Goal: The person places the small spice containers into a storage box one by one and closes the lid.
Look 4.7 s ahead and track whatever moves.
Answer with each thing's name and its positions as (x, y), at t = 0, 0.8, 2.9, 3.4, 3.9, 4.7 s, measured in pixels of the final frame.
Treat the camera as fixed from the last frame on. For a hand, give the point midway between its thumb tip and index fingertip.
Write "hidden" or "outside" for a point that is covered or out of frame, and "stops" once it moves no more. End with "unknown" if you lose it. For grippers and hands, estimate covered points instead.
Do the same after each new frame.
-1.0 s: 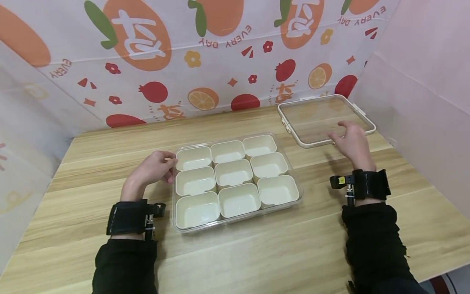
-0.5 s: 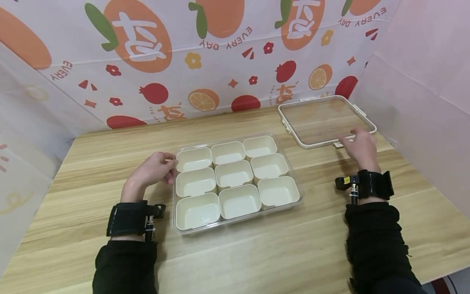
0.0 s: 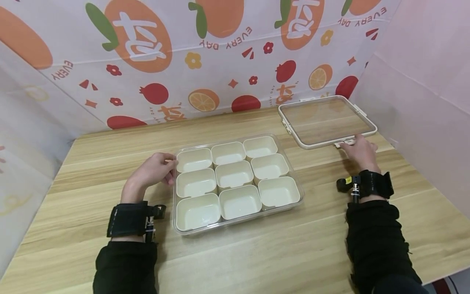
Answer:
clear lid with cream rim and latches: (327, 120) (327, 120) hidden hidden (328, 117) (330, 109)

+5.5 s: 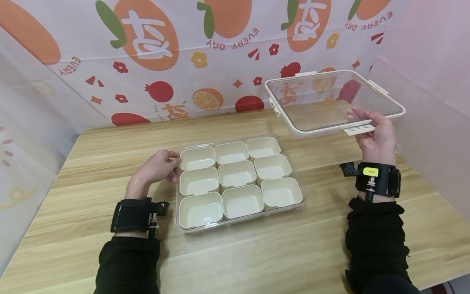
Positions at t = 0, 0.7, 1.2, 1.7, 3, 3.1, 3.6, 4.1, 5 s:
clear lid with cream rim and latches: (333, 100) (318, 97) (294, 100) (274, 103) (245, 114) (241, 113) (245, 128) (241, 139) (239, 152)
left hand: (169, 161) (160, 123) (171, 120) (183, 122) (176, 126) (172, 124) (166, 127) (164, 137) (164, 151)
right hand: (353, 111) (341, 107) (316, 107) (300, 108) (290, 106) (297, 102) (295, 108) (287, 124) (285, 136)

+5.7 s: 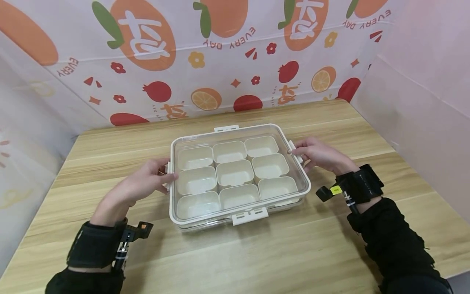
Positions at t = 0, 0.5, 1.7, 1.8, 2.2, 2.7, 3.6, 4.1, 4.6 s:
right hand: (277, 154) (275, 157) (276, 159) (277, 159) (279, 157) (274, 156) (272, 161) (272, 160) (271, 134)

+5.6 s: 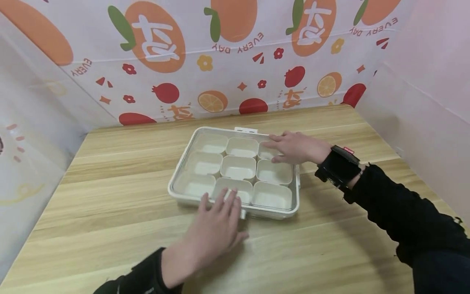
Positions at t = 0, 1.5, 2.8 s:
clear lid with cream rim and latches: (238, 168) (237, 154) (237, 155)
clear storage box with nine cream cups: (238, 173) (237, 160) (237, 160)
left hand: (231, 215) (191, 156) (190, 157)

